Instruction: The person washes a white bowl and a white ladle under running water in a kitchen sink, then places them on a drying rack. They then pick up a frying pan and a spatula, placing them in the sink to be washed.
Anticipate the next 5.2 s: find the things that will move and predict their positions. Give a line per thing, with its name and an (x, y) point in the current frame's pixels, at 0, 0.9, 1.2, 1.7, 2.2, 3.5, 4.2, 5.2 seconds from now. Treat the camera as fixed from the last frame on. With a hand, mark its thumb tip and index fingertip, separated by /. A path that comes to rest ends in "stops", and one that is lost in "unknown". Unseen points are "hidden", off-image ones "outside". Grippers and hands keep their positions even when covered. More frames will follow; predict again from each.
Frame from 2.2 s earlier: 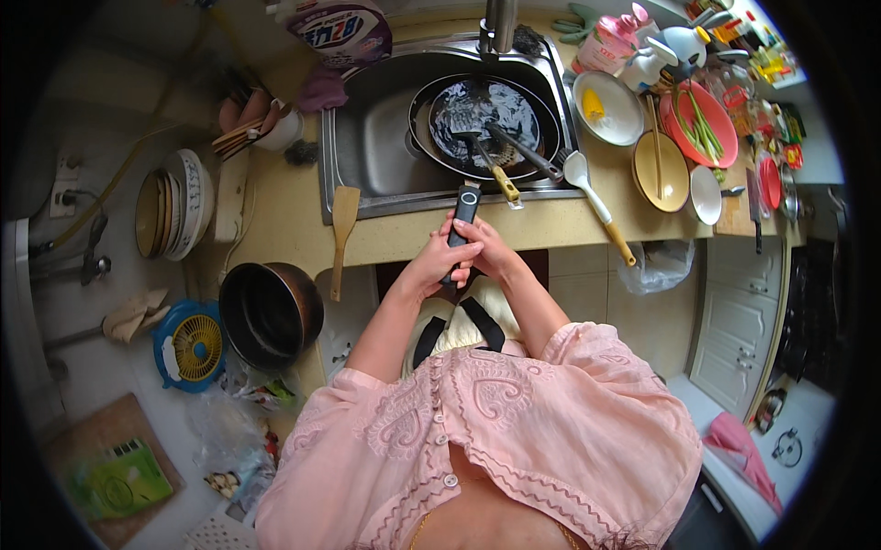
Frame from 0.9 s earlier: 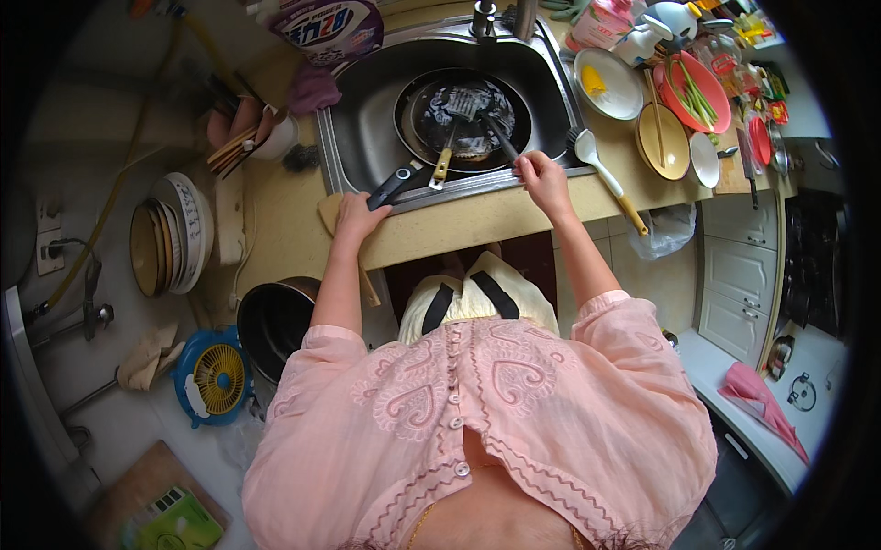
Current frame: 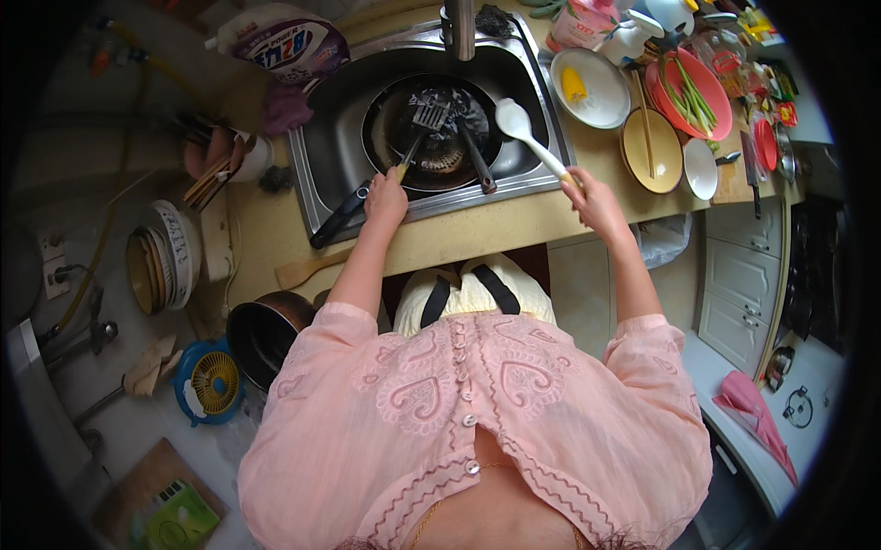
slotted metal spatula with yellow handle: (414, 146) (409, 166) (409, 168) (410, 161) (414, 172) (417, 179) (418, 182) (396, 200)
white dish brush with wooden handle: (542, 153) (436, 126) (457, 141) (443, 164) (442, 131) (448, 140) (439, 145) (430, 160)
left hand: (394, 187)/(392, 172) (395, 216)/(392, 192) (394, 217)/(393, 192) (402, 206)/(398, 185) (396, 218)/(393, 195) (403, 222)/(398, 200) (399, 227)/(396, 204) (372, 234)/(377, 238)
right hand: (562, 192)/(565, 172) (450, 148)/(448, 145) (469, 156)/(467, 154) (460, 167)/(460, 171) (457, 151)/(451, 147) (456, 160)/(455, 156) (456, 160)/(452, 158) (442, 166)/(435, 166)

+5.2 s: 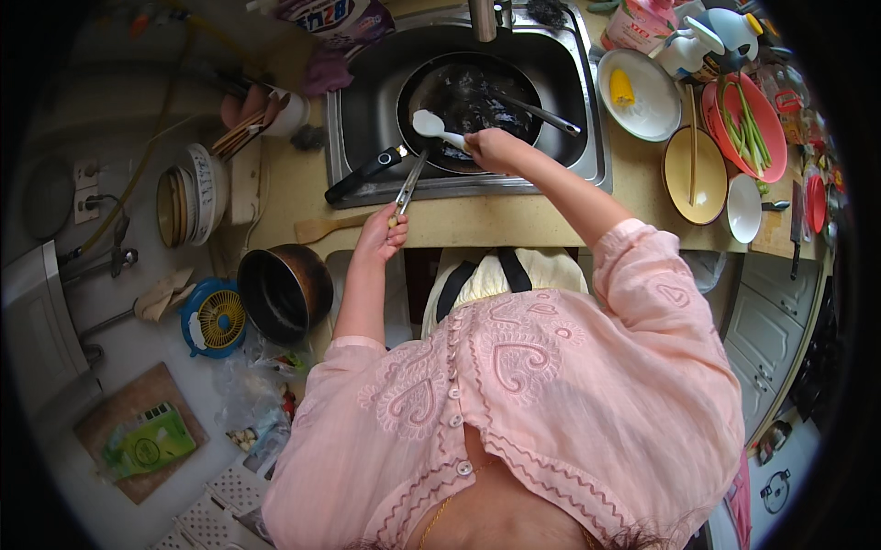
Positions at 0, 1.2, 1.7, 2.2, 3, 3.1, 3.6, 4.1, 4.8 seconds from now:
slotted metal spatula with yellow handle: (414, 175) (419, 178) (420, 176) (424, 175) (423, 177) (423, 178) (416, 187) (415, 191) (431, 206)
white dish brush with wooden handle: (458, 140) (478, 138) (484, 140) (489, 131) (511, 128) (503, 133) (510, 131) (515, 127) (528, 143)
left hand: (394, 205)/(398, 209) (398, 207)/(401, 212) (390, 211)/(393, 218) (388, 211)/(392, 217) (391, 211)/(395, 217) (393, 209)/(395, 216) (395, 209)/(399, 216) (394, 211)/(400, 217) (410, 238)/(418, 241)
right hand: (472, 149)/(466, 147) (492, 152)/(488, 149) (498, 151)/(490, 144) (504, 144)/(497, 141) (515, 138)/(514, 138) (511, 144)/(507, 141) (509, 138)/(510, 140) (512, 140)/(512, 142) (534, 159)/(531, 148)

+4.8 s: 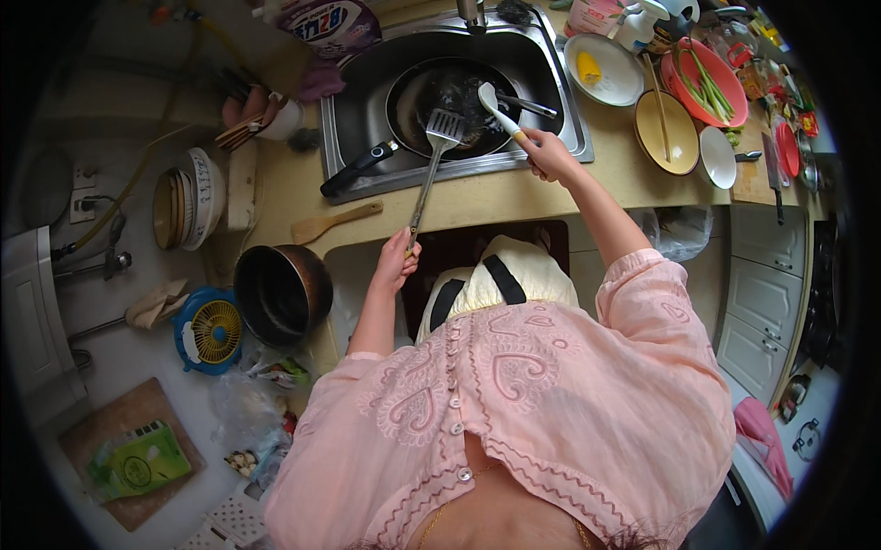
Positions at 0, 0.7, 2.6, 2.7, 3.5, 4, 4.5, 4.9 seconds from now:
slotted metal spatula with yellow handle: (429, 179) (588, 175) (595, 158) stops
metal ladle with dark handle: (515, 102) (515, 102) (464, 122) (458, 120) (433, 151) (425, 145) (404, 132) (393, 132)
white dish brush with wooden handle: (511, 126) (564, 145) (513, 109) (507, 113) (468, 128) (467, 125) (488, 112) (491, 133)
left hand: (407, 229)/(415, 233) (591, 219)/(594, 225) (466, 119)/(472, 121) (455, 124)/(462, 128) (432, 178)/(432, 176) (420, 167)/(420, 167) (395, 159)/(396, 161) (381, 169)/(385, 164)
right hand: (518, 138)/(514, 132) (579, 165)/(570, 148) (526, 134)/(527, 121) (518, 136)/(521, 122) (480, 140)/(477, 138) (476, 135)/(472, 134) (502, 120)/(492, 119) (520, 153)/(510, 158)

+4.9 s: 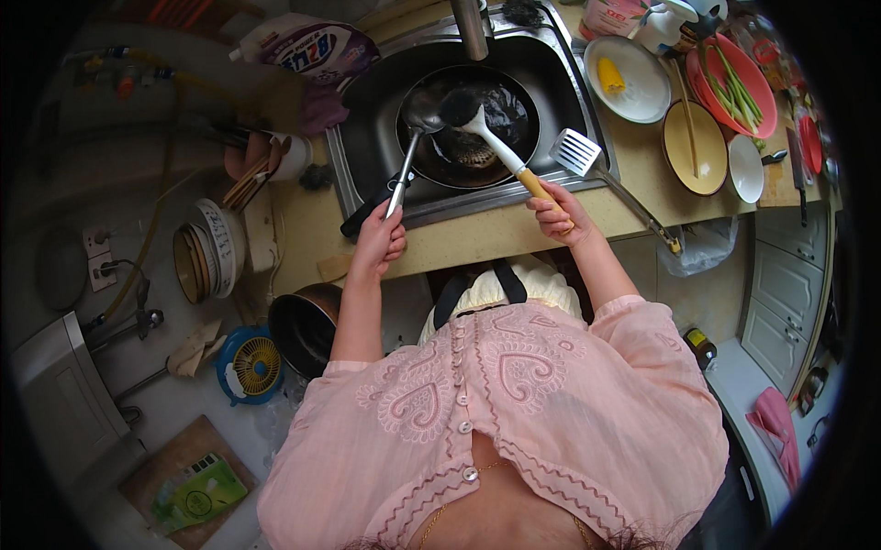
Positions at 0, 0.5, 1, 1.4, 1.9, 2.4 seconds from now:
metal ladle with dark handle: (407, 165) (411, 172) (423, 150) (454, 152) stops
white dish brush with wooden handle: (511, 159) (524, 161) (510, 163) (488, 140) (481, 131) (491, 134)
left hand: (400, 209)/(404, 200) (392, 206)/(405, 211) (414, 173)/(411, 170) (442, 169)/(448, 173) (441, 175)/(447, 177) (440, 178)/(446, 180)
right hand: (542, 179)/(533, 186) (554, 181)/(547, 189) (522, 185)/(519, 170) (496, 151)/(494, 146) (491, 140)/(488, 138) (494, 145)/(491, 145)

